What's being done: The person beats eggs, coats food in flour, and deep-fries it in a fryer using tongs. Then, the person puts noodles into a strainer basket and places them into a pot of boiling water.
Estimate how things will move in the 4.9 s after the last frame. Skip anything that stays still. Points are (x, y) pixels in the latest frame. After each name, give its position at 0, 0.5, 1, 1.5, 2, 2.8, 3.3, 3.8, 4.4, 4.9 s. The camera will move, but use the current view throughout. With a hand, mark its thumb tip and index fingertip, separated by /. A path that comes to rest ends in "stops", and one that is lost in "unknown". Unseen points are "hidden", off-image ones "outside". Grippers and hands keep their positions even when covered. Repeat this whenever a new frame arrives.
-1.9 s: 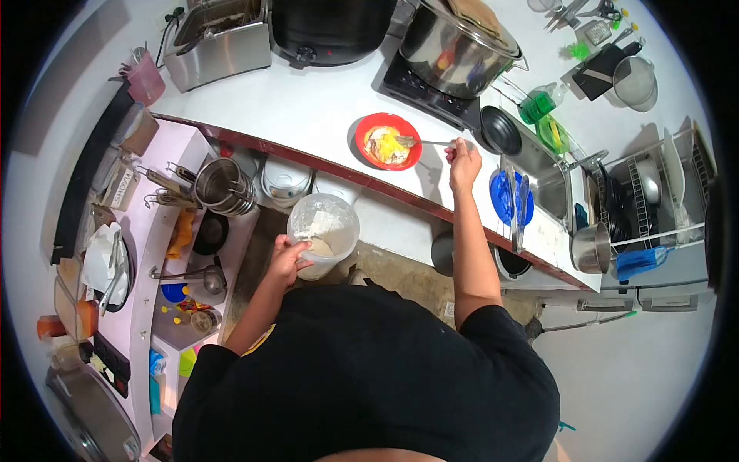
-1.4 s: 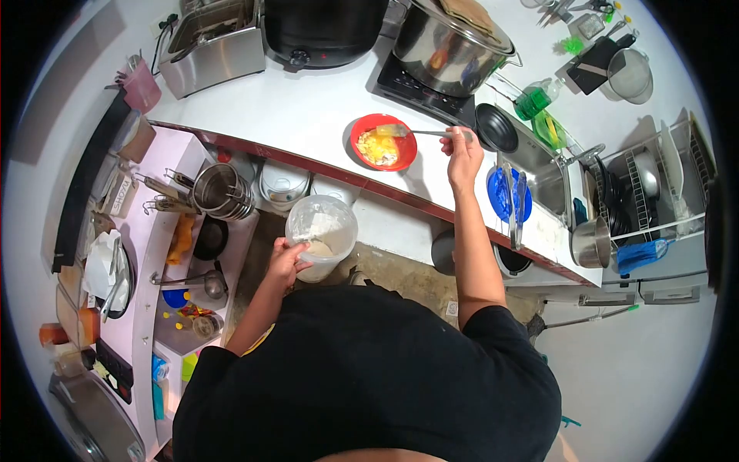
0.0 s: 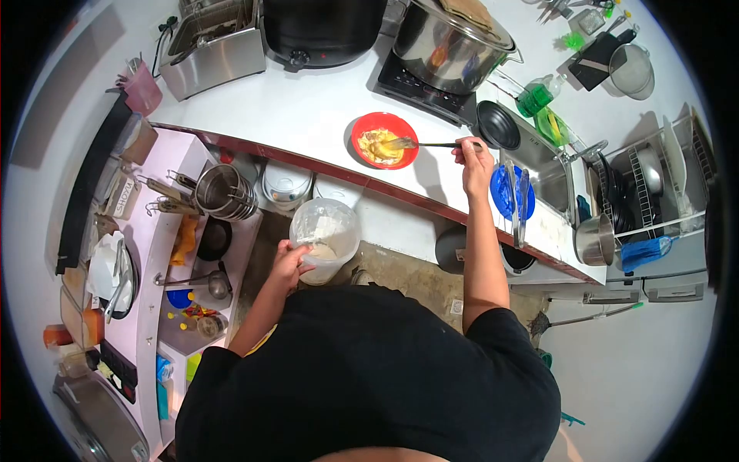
metal fork: (427, 144) (428, 130) (428, 149) (439, 139) (435, 148) (421, 138) (416, 145) (409, 115) (411, 127) (431, 133)
right hand: (466, 140)/(459, 141) (462, 132)/(457, 133) (459, 141)/(453, 143) (465, 134)/(461, 138) (461, 141)/(455, 146) (443, 128)/(440, 135) (447, 134)/(442, 139) (438, 109)/(437, 113) (436, 109)/(435, 118) (466, 123)/(461, 129)

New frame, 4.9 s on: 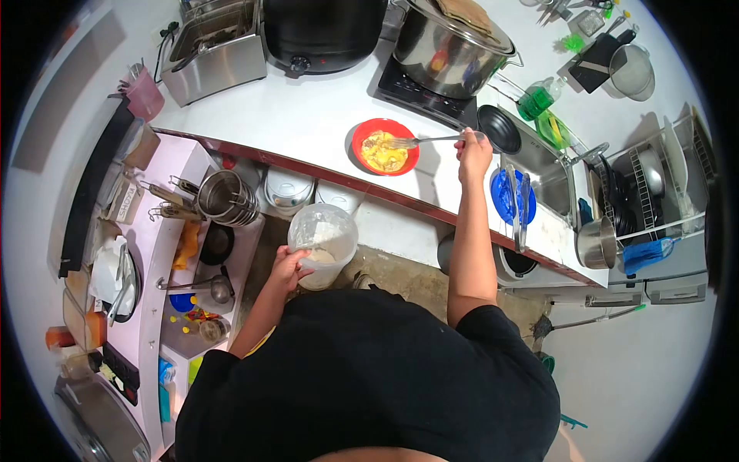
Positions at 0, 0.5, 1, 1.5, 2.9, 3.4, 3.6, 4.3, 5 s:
translucent plastic flour tub: (322, 239) (324, 238) (318, 239) (317, 236) (321, 237) (350, 225) (360, 222) stops
metal fork: (431, 139) (429, 132) (426, 125) (414, 142) (420, 155) (443, 133) (448, 129) (393, 203) (432, 143)
egg-coated food piece: hidden hidden hidden hidden (380, 153) (401, 127) (406, 122) (365, 210) (347, 233)
left hand: (309, 252)/(294, 248) (307, 251)/(296, 247) (305, 253)/(291, 250) (303, 248)/(292, 246) (306, 252)/(293, 249) (332, 238)/(317, 232) (341, 236)/(326, 229) (335, 234)/(327, 223) (332, 232)/(323, 225)
right hand: (466, 129)/(461, 134) (463, 124)/(458, 129) (459, 116)/(454, 122) (446, 138)/(442, 143) (450, 149)/(446, 155) (482, 134)/(481, 139) (488, 130)/(486, 135) (415, 196)/(416, 196) (462, 132)/(457, 139)

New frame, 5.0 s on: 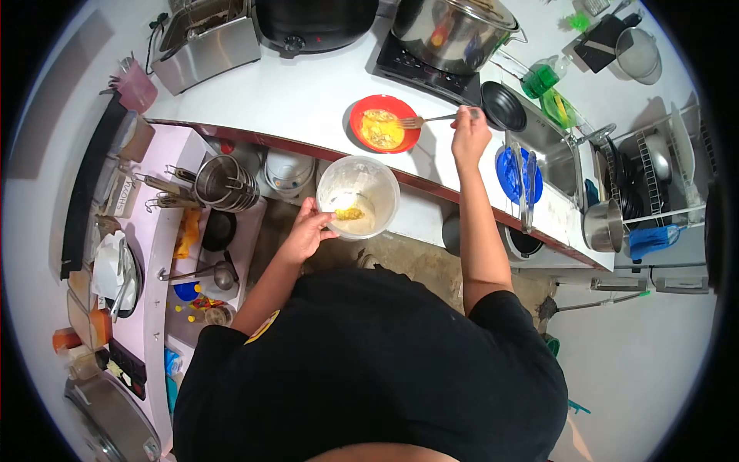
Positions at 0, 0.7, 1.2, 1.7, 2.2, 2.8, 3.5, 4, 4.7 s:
metal fork: (434, 119) (408, 130) (413, 159) (420, 115) (401, 124) (408, 122) (427, 114) (412, 125) (422, 137)
egg-coated food piece: (348, 214) (340, 217) (351, 221) (344, 216) (334, 212) (335, 215) (334, 215) (332, 218) (341, 218)
egg-coated food piece: hidden (367, 131) (353, 197) (350, 214) (339, 214) (341, 218) (342, 219) (339, 221) (347, 221)
egg-coated food piece: hidden hidden (381, 135) (381, 135) (372, 134) (365, 120) (377, 128) (367, 115) (375, 130)
left hand: (332, 213)/(323, 206) (326, 211)/(314, 204) (330, 207)/(320, 201) (332, 204)/(321, 199) (323, 203)/(310, 199) (322, 204)/(310, 199) (322, 206)/(310, 201) (319, 209)/(307, 204) (328, 208)/(315, 204)
right hand: (466, 107)/(460, 114) (440, 123)/(435, 128) (454, 149)/(448, 151) (463, 104)/(456, 110) (432, 106)/(431, 114) (443, 121)/(439, 122) (451, 99)/(452, 105) (445, 129)/(441, 130) (457, 139)/(450, 142)

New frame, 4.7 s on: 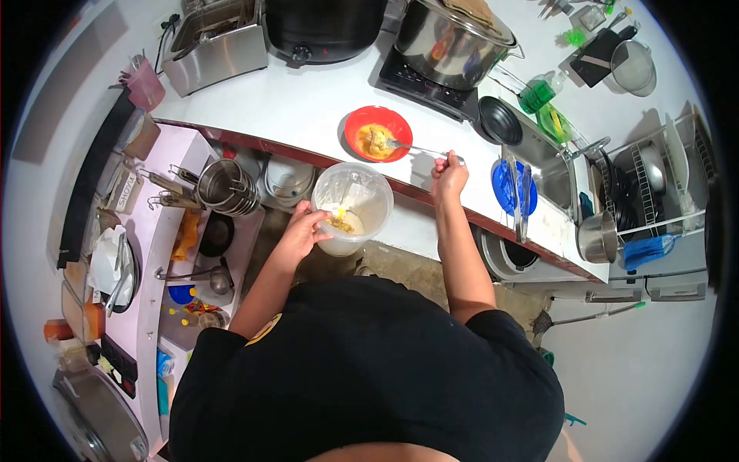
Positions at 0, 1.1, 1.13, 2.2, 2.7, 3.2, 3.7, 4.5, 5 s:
translucent plastic flour tub: (352, 204) (349, 202) (350, 201) (303, 233) (307, 237) (340, 270) (358, 297) (400, 286) (429, 269)
metal fork: (420, 149) (382, 203) (383, 200) (399, 146) stops
egg-coated food piece: (341, 224) (361, 225) (362, 224) hidden hidden hidden hidden hidden hidden
egg-coated food piece: (376, 140) (344, 206) (343, 208) hidden hidden hidden hidden hidden hidden
left hand: (328, 213)/(315, 210) (325, 221)/(317, 211) (325, 220)/(318, 210) (274, 223)/(273, 225) (276, 230)/(272, 232) (306, 262)/(300, 264) (326, 287)/(317, 287) (347, 294)/(346, 287) (300, 304)/(300, 295)
right hand: (454, 150)/(448, 153) (407, 184)/(405, 189) (418, 180)/(414, 185) (343, 212)/(343, 211) (341, 217)/(342, 221) (378, 250)/(375, 249) (396, 277)/(393, 274) (436, 280)/(430, 278) (456, 271)/(450, 272)

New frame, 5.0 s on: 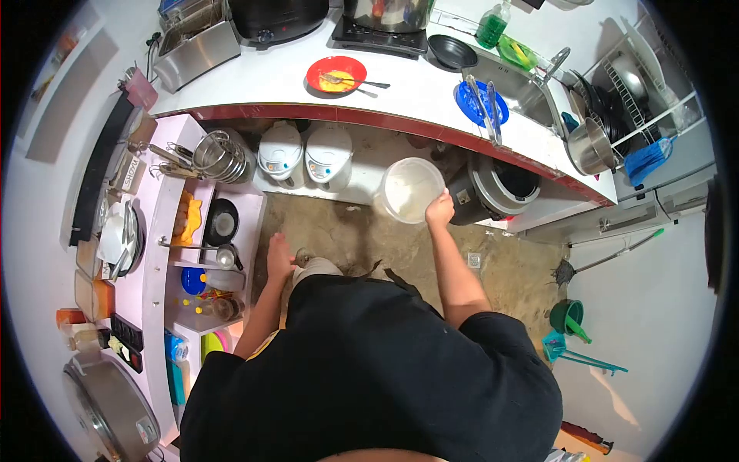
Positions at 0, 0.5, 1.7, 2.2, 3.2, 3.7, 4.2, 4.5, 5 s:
translucent plastic flour tub: (412, 191) (380, 178) (349, 194) (335, 204) (308, 188) (310, 191) (336, 209) (342, 208) (330, 190)
metal tongs: (487, 111) (487, 111) (487, 111) (487, 111) (483, 99) (363, 180) (333, 204) (332, 207) (350, 185)
left hand: (286, 235)/(288, 233) (280, 235)/(286, 238) (285, 216)/(298, 215) (291, 219)/(302, 217) (290, 213)/(271, 203) (295, 212)/(279, 201) (324, 231)/(306, 216) (328, 232)/(310, 215) (311, 202)/(302, 200)
right hand: (438, 185)/(435, 193) (410, 165)/(409, 174) (386, 174)/(387, 178) (367, 175)/(370, 181) (481, 117)/(499, 118) (399, 192)/(400, 173) (338, 208)/(338, 205) (335, 214)/(335, 214) (369, 200)/(377, 193)

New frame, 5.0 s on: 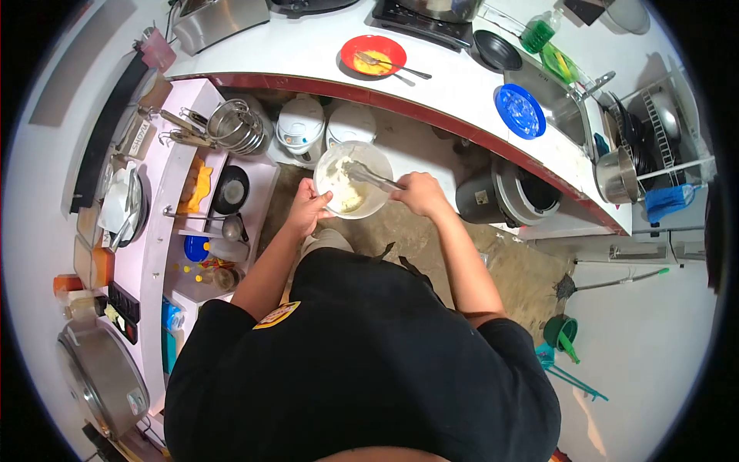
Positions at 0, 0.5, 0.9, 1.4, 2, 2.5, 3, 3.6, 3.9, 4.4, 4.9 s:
translucent plastic flour tub: (353, 180) (291, 112) (181, 23) (166, 47) (179, 44) (230, 62) (286, 151) (258, 161) (272, 191) (292, 192) (294, 203)
metal tongs: (376, 179) (333, 76) outside outside outside (195, 24) (264, 143) (234, 141) (260, 185) (253, 194) (260, 204)
egg-coated food piece: (342, 170) (284, 88) outside outside hidden hidden hidden hidden hidden hidden hidden
egg-coated food piece: hidden hidden hidden (162, 63) (181, 63) (216, 76) (256, 155) (251, 179) (271, 209) (288, 191) (290, 212)
left hand: (331, 190)/(322, 186) (244, 100)/(255, 112) (139, 37)/(157, 40) (140, 66)/(150, 70) (148, 62)/(161, 69) (180, 91)/(182, 90) (258, 189)/(236, 164) (235, 184)/(225, 178) (250, 209)/(247, 197) (270, 204)/(268, 196) (271, 212)/(268, 204)
right hand: (394, 198)/(402, 190) (401, 106)/(403, 84) outside outside outside (289, 17)/(267, 8) (331, 149)/(320, 131) (302, 151)/(302, 136) (311, 199)/(316, 196) (295, 207)/(301, 205) (300, 215)/(305, 216)

